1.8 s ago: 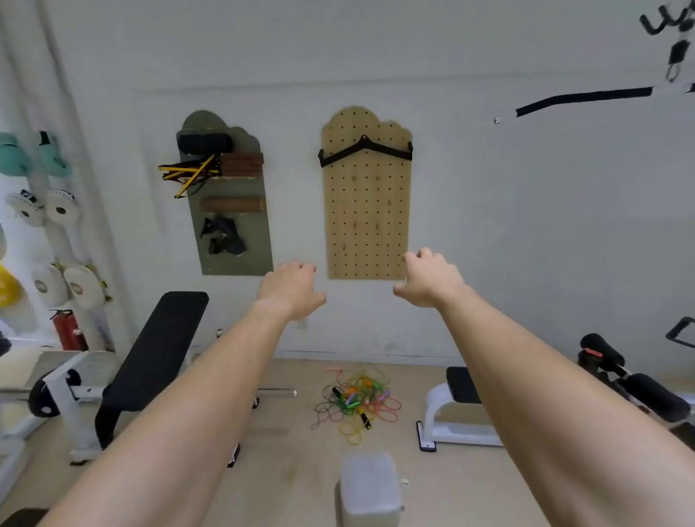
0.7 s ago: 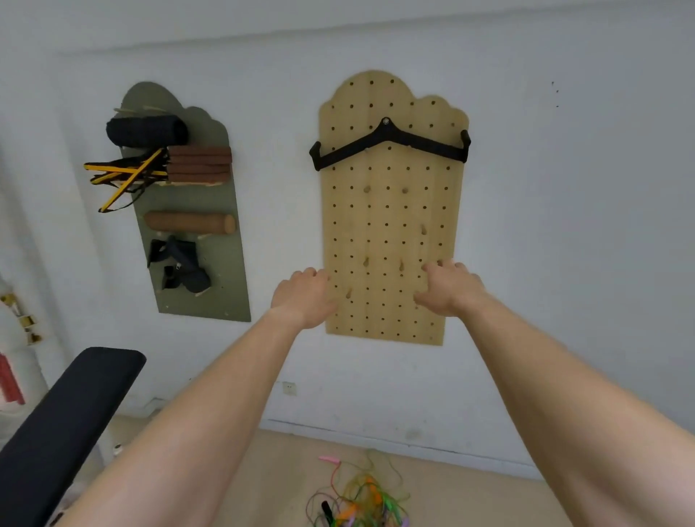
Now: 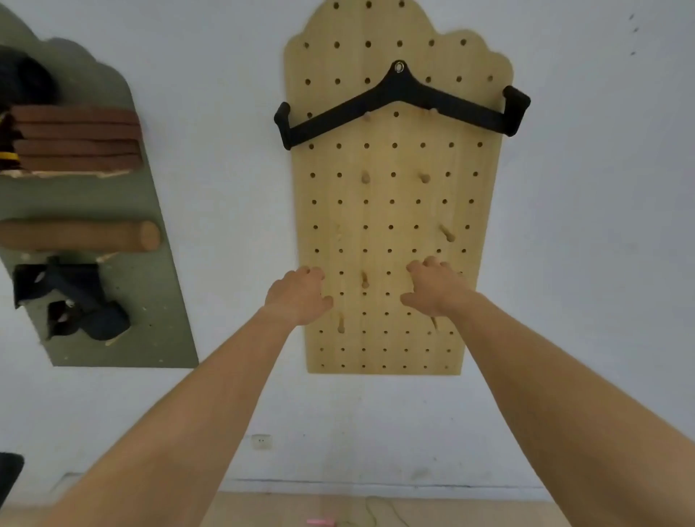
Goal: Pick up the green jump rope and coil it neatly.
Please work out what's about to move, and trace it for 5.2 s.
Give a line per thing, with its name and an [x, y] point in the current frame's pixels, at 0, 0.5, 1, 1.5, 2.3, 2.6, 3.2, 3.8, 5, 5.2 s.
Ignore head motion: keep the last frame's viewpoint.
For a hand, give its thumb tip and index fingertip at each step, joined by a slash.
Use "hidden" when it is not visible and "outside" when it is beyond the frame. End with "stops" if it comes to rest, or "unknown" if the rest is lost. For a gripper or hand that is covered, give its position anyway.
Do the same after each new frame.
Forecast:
left hand: [329, 295]/[321, 274] [379, 362]/[368, 344] [383, 471]/[374, 453] [382, 526]/[375, 505] outside outside outside outside outside outside
right hand: [404, 296]/[412, 269] [424, 359]/[426, 338] [400, 472]/[402, 452] [404, 524]/[405, 502] outside outside outside outside outside outside

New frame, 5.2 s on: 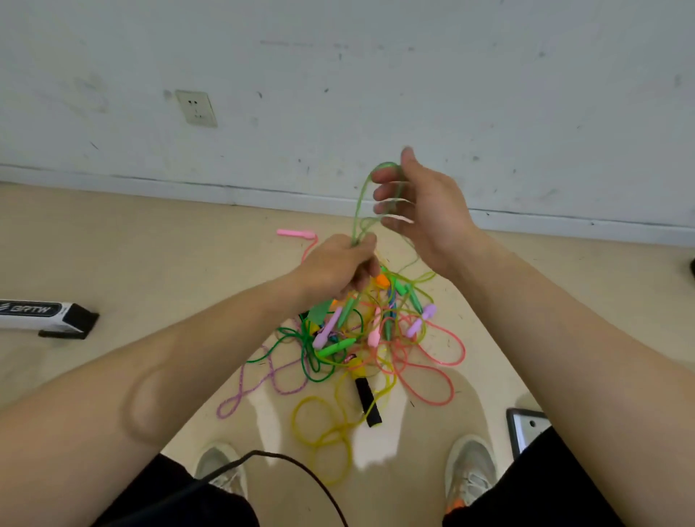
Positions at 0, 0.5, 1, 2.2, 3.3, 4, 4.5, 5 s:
green jump rope: [354, 244] [278, 215] [331, 260] [327, 228] [298, 228] [335, 245] [305, 220] [342, 265]
left hand: [376, 233]/[374, 274] [243, 143]/[270, 161] [347, 240]/[372, 270] [317, 180]/[327, 192] [312, 222]/[329, 245] [342, 201]/[349, 219] [283, 166]/[303, 181] [358, 251]/[368, 272]
right hand: [402, 156]/[376, 185] [369, 292]/[391, 315] [399, 184]/[389, 189] [361, 241]/[382, 226] [366, 240]/[361, 253] [425, 251]/[409, 260] [366, 331]/[367, 346] [403, 208]/[393, 212]

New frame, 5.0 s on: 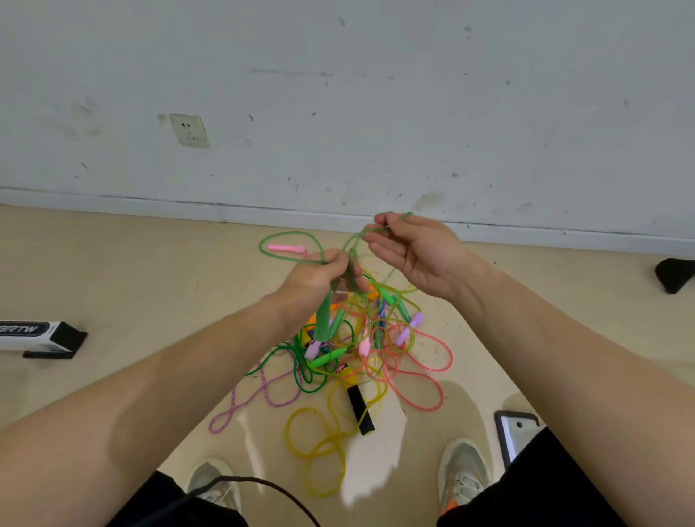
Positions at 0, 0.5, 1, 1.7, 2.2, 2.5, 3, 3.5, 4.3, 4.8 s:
green jump rope: [333, 271] [325, 254] [262, 239] [346, 283] [328, 241] [316, 282] [354, 315] [364, 312] [327, 328] [338, 339]
left hand: [347, 257]/[357, 276] [320, 209]/[334, 221] [246, 194]/[264, 205] [358, 253]/[365, 270] [311, 196]/[325, 205] [300, 253]/[302, 262] [343, 291]/[340, 309] [379, 266]/[396, 289] [352, 318]/[366, 322] [360, 308]/[373, 330]
right hand: [388, 218]/[379, 221] [402, 274]/[385, 278] [364, 324]/[365, 338] [428, 211]/[423, 229] [357, 338]/[339, 341] [376, 306]/[368, 318] [383, 272]/[379, 282] [374, 253]/[380, 258] [370, 294]/[381, 312] [363, 292]/[370, 285]

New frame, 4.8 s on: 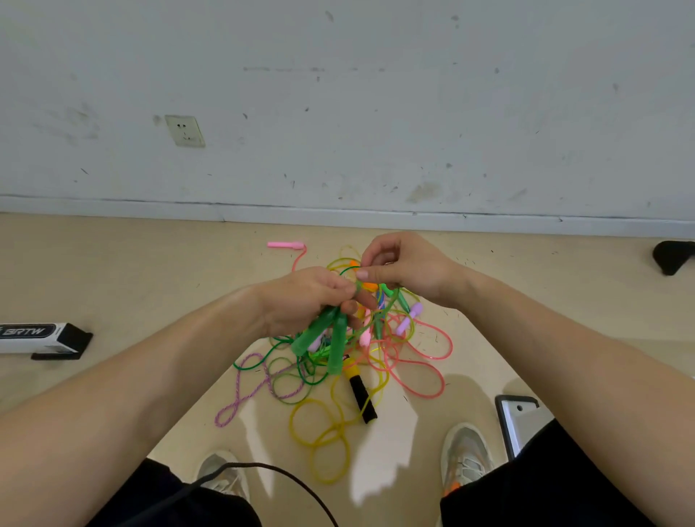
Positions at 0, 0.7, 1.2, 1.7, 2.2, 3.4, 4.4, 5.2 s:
green jump rope: [335, 324] [332, 286] [334, 269] [332, 258] [331, 240] [338, 284] [340, 241] [336, 295]
left hand: [356, 293]/[368, 314] [329, 248]/[339, 241] [324, 233]/[328, 222] [328, 244]/[325, 227] [308, 224]/[319, 219] [331, 255]/[330, 240] [322, 230]/[316, 218] [337, 277]/[343, 257]
right hand: [358, 278]/[365, 271] [350, 265]/[350, 273] [335, 263]/[325, 248] [322, 298]/[316, 270] [338, 273]/[345, 306] [357, 262]/[344, 270] [340, 277]/[340, 302] [352, 280]/[350, 289]

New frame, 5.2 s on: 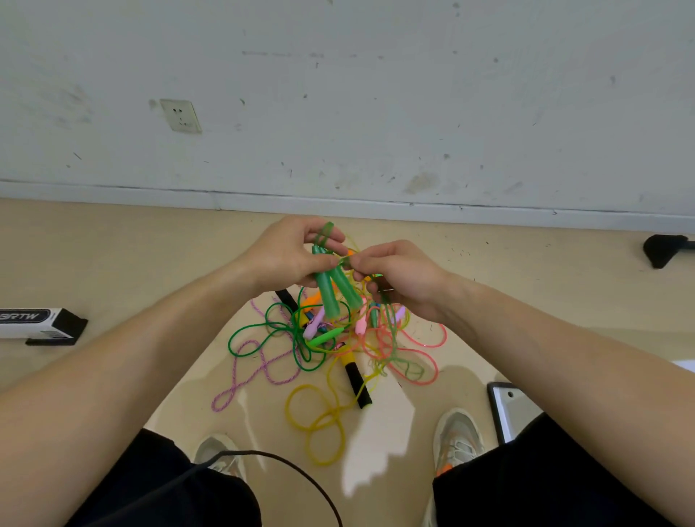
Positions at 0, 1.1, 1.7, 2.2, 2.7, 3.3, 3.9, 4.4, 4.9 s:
green jump rope: [335, 278] [345, 238] [345, 279] [341, 259] [340, 251] [337, 239] [343, 274] [346, 258] [343, 244]
left hand: [336, 260]/[342, 241] [334, 226]/[322, 215] [341, 264]/[350, 239] [342, 254]/[341, 224] [334, 233]/[315, 224] [329, 227]/[312, 216] [340, 261]/[345, 230] [351, 254]/[344, 222] [332, 232]/[319, 224]
right hand: [350, 263]/[348, 272] [336, 277]/[329, 297] [358, 259]/[363, 276] [359, 250]/[348, 256] [333, 285]/[330, 246] [337, 265]/[339, 276] [357, 264]/[358, 276] [361, 251]/[355, 251] [343, 262]/[341, 261]

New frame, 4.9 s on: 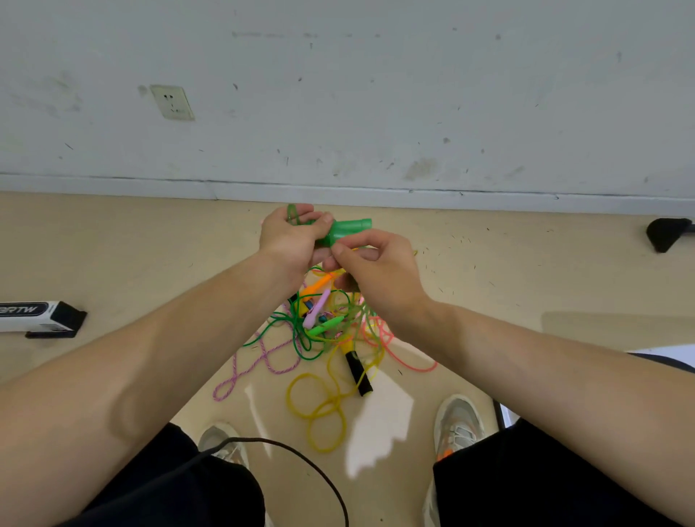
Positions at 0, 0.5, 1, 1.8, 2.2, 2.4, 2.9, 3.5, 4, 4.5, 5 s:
green jump rope: [340, 230] [333, 226] [344, 266] [314, 255] [287, 264] [282, 264] [321, 253] [340, 285] [338, 282] [335, 248] [334, 221]
left hand: [328, 219]/[315, 211] [331, 216]/[318, 208] [342, 259]/[344, 232] [308, 246]/[309, 212] [271, 256]/[274, 224] [271, 251]/[272, 219] [319, 247]/[316, 214] [344, 285]/[357, 251] [345, 286]/[350, 249] [330, 242]/[323, 222] [332, 200]/[316, 209]
right hand: [339, 249]/[337, 249] [334, 256]/[342, 283] [368, 262]/[369, 269] [379, 277]/[372, 257] [395, 255]/[388, 259] [427, 269]/[421, 281] [389, 293]/[375, 255] [354, 285]/[375, 302] [365, 261]/[364, 277] [352, 252]/[330, 254] [340, 260]/[336, 272]

